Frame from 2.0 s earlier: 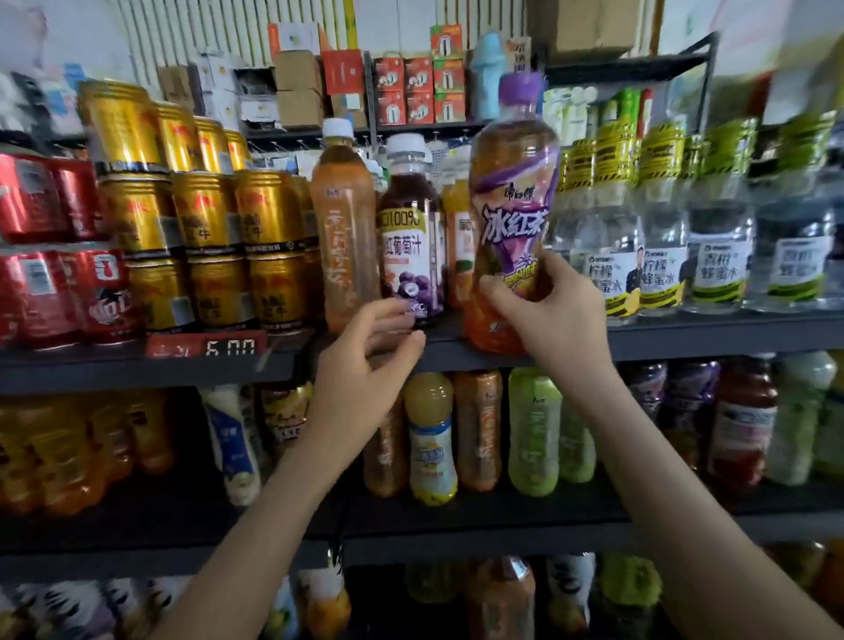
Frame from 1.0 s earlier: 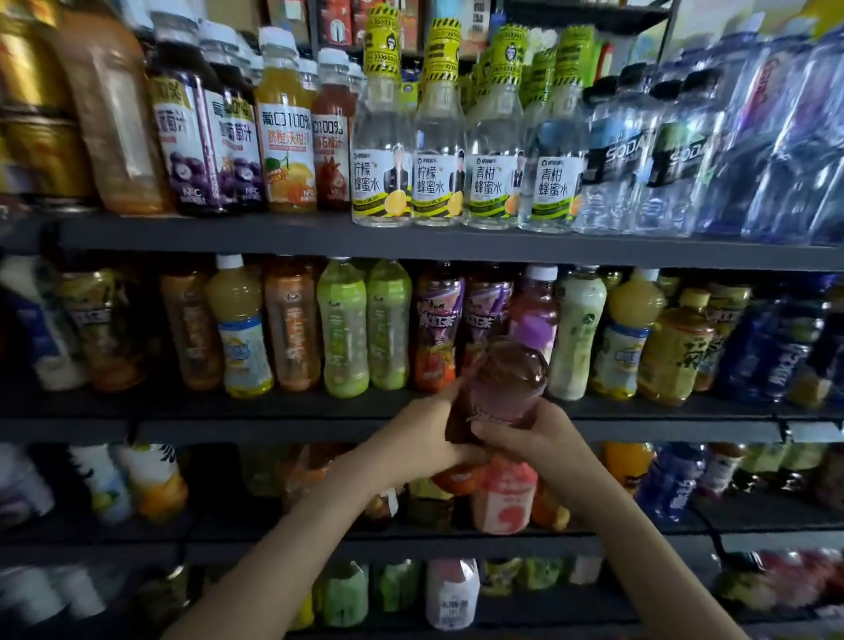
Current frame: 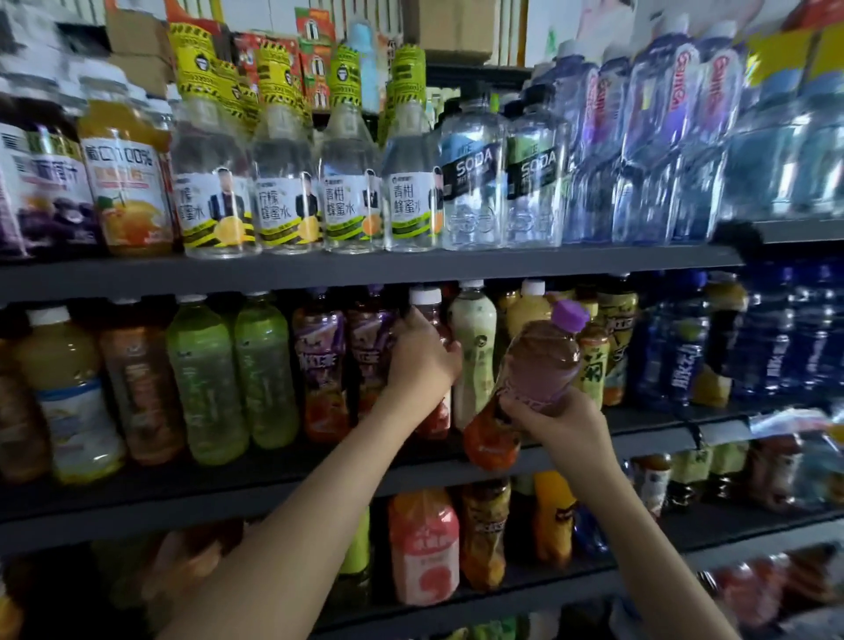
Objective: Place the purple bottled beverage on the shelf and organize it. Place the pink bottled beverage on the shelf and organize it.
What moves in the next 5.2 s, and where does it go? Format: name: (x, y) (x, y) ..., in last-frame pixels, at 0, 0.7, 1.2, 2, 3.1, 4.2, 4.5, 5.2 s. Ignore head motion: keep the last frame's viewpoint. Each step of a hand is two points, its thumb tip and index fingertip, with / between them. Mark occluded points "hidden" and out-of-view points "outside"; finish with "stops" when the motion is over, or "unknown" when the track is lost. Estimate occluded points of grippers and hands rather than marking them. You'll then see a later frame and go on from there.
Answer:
purple-label iced tea bottle: (527, 385) (498, 383) (423, 359) (422, 353) (423, 366) stops
pink pomegranate juice bottle: (430, 363) (383, 401) (335, 404) (365, 399) (135, 286) (137, 163) (130, 149) (169, 155)
left hand: (456, 339)/(404, 300) (408, 390)/(364, 353) (345, 384)/(307, 352) (386, 374)/(368, 340) (69, 245)/(51, 193) outside (8, 211)/outside (4, 209)/outside
right hand: (500, 400)/(512, 391) (472, 398)/(502, 375) (408, 375)/(447, 350) (436, 396)/(453, 363) (69, 332)/(133, 276) (86, 182)/(148, 142) (127, 233)/(97, 118) (157, 228)/(148, 124)

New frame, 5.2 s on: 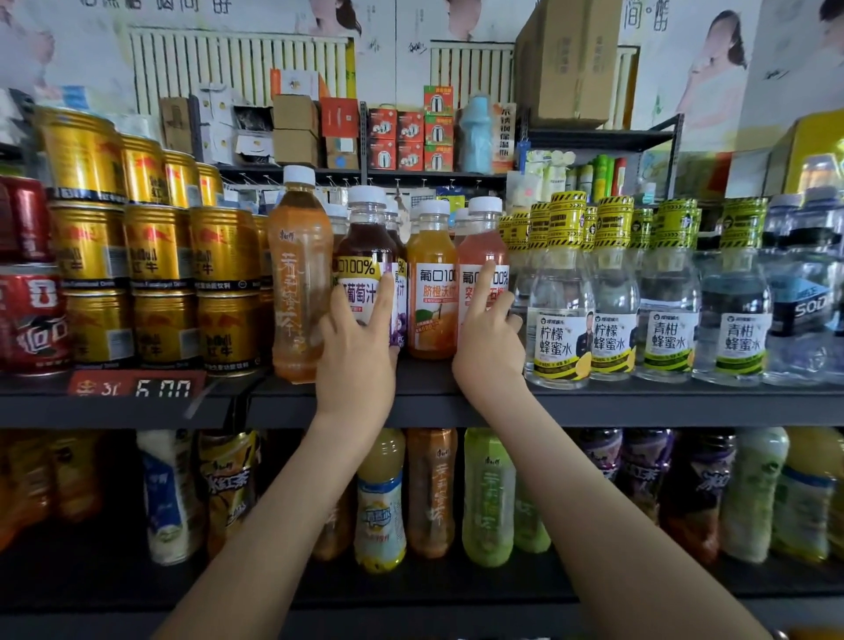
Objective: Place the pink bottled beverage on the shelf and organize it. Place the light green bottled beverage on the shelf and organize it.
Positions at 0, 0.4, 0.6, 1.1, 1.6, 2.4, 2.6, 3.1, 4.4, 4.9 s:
light green milk tea bottle: (753, 491) (753, 491) (753, 491) (753, 491) (753, 491) (773, 487) (798, 512) (571, 597) (209, 556) (37, 512)
left hand: (393, 336)/(382, 264) (392, 342)/(376, 268) (392, 352)/(377, 280) (527, 474)/(530, 423) (705, 556)/(674, 496) (715, 551)/(689, 518) (815, 554)/(740, 486) (604, 601)/(551, 538) (213, 610)/(189, 528) (42, 548)/(38, 499)
right hand: (473, 343)/(495, 261) (477, 341)/(491, 258) (469, 344)/(484, 270) (533, 464)/(528, 402) (772, 537)/(789, 510) (755, 514)/(775, 504) (781, 553)/(792, 537) (560, 615)/(550, 542) (168, 622)/(212, 545) (155, 515)/(161, 486)

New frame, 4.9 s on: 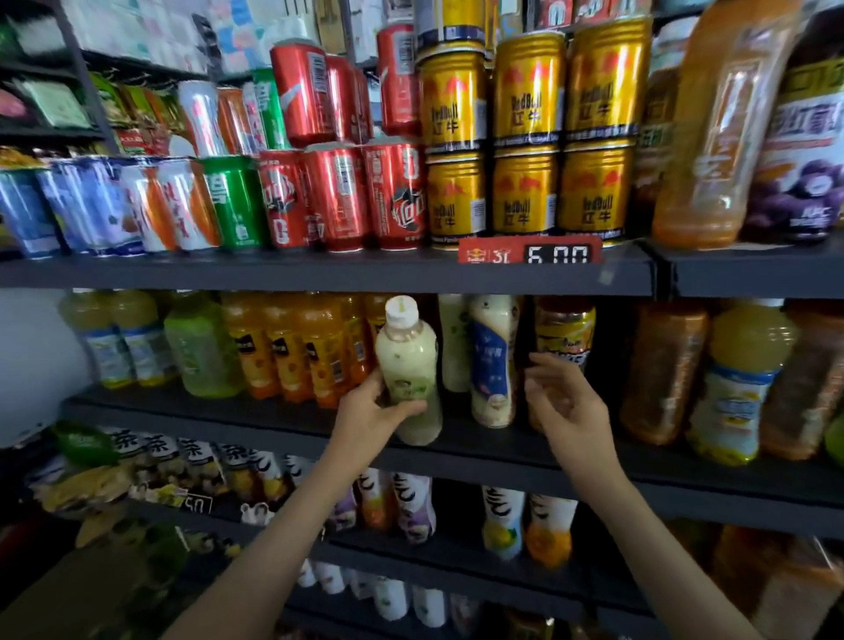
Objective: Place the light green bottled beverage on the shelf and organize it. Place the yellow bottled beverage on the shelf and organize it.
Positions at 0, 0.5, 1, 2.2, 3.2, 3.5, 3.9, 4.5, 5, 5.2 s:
light green milk tea bottle: (410, 372) (437, 365) (445, 354) (431, 363) stops
yellow-label iced tea bottle: (562, 346) (562, 346) (562, 346) (590, 375) outside outside outside outside outside outside
left hand: (424, 401)/(406, 362) (447, 383)/(433, 348) (453, 396)/(440, 358) (583, 409)/(558, 358) outside outside outside outside outside outside
right hand: (527, 383)/(526, 356) (464, 386)/(476, 360) (454, 387)/(471, 358) (568, 409)/(594, 366) outside outside outside outside outside outside

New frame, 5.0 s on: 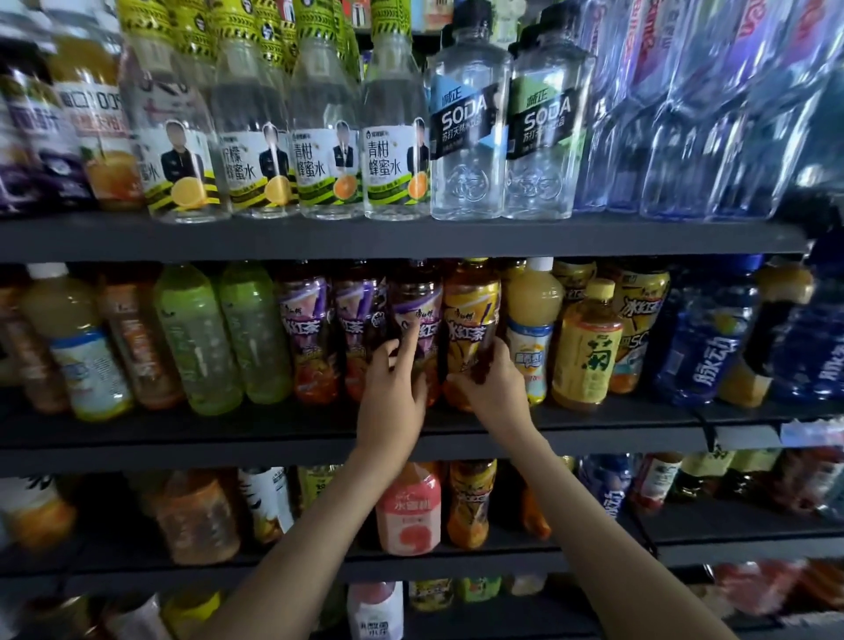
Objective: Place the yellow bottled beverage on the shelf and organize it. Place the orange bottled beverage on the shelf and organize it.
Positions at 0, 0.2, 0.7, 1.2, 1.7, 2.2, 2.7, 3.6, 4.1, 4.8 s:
orange drink bottle with blue label: (531, 330) (531, 330) (532, 330) (529, 335) (451, 452) outside outside outside outside outside
left hand: (420, 371)/(412, 312) (421, 379)/(410, 317) (449, 392)/(442, 335) (454, 397)/(444, 346) (465, 476)/(453, 420) outside outside outside outside outside
right hand: (450, 372)/(486, 337) (454, 364)/(481, 341) (518, 362)/(565, 338) (505, 356)/(547, 337) (438, 488)/(453, 438) outside outside outside outside outside

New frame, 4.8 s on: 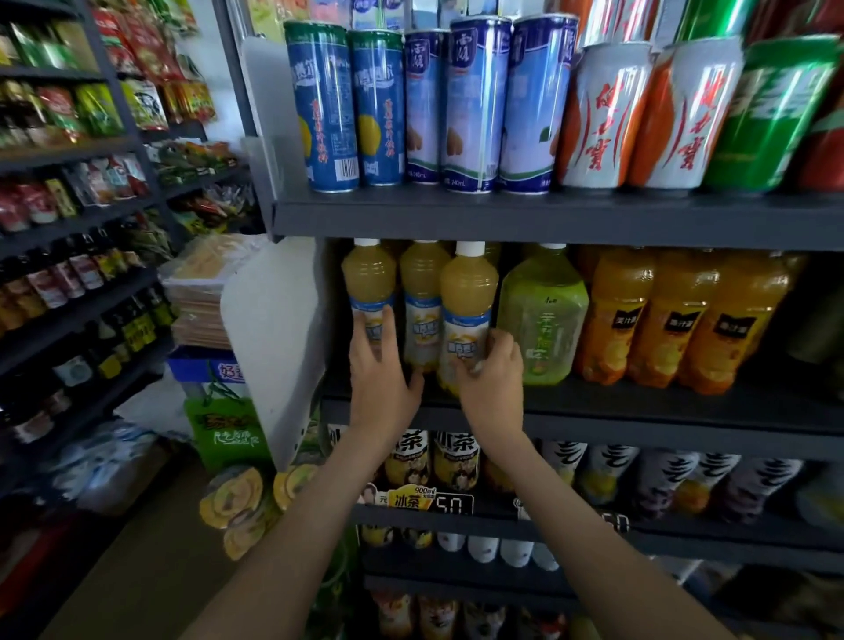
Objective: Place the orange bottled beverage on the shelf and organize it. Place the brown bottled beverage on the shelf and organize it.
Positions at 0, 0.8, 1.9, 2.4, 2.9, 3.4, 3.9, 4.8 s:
orange drink bottle with blue label: (466, 319) (476, 306) hidden hidden hidden hidden hidden hidden
left hand: (417, 369)/(383, 306) (429, 389)/(431, 346) outside outside outside outside outside outside
right hand: (453, 357)/(487, 331) (465, 350)/(488, 314) outside outside outside outside outside outside

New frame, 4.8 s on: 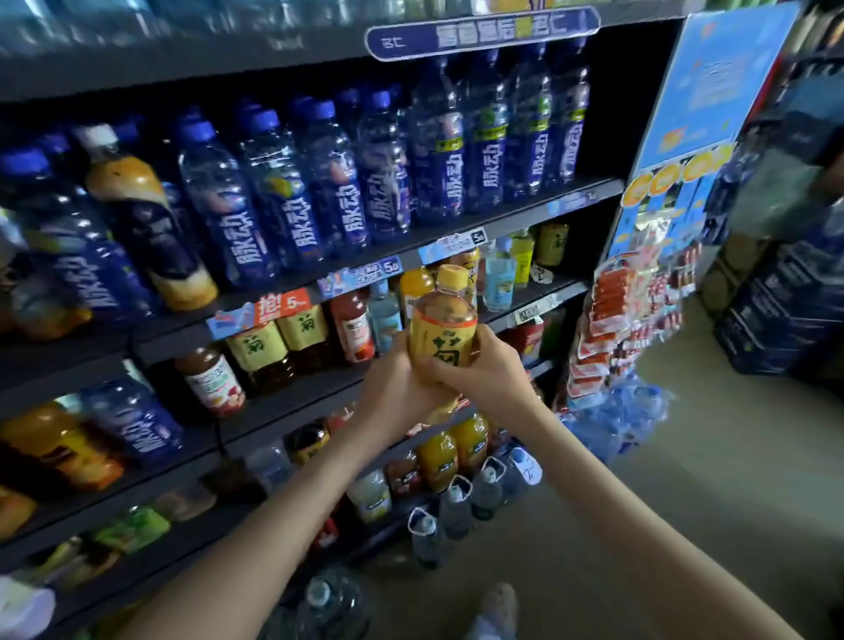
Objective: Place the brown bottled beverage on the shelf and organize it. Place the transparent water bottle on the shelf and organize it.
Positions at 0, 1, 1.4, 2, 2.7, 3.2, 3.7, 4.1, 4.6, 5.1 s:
brown chrysanthemum tea bottle: (443, 330) (569, 273) (580, 255) (563, 255) (529, 247) (558, 230) (599, 205) (599, 205) hidden hidden
clear water bottle with yellow label: (521, 257) (521, 257) (526, 247) (525, 267) (541, 273) (595, 217) (619, 107) outside outside outside
left hand: (468, 373)/(430, 343) (544, 284)/(525, 273) (550, 256)/(512, 242) (540, 269)/(521, 267) (563, 277)/(534, 275) (618, 227)/(578, 218) (635, 141)/(606, 113) outside outside outside
right hand: (422, 360)/(450, 339) (562, 278)/(574, 273) (572, 266)/(584, 255) (559, 266)/(568, 250) (532, 256)/(540, 243) (604, 219)/(597, 208) (636, 120)/(615, 101) outside outside outside

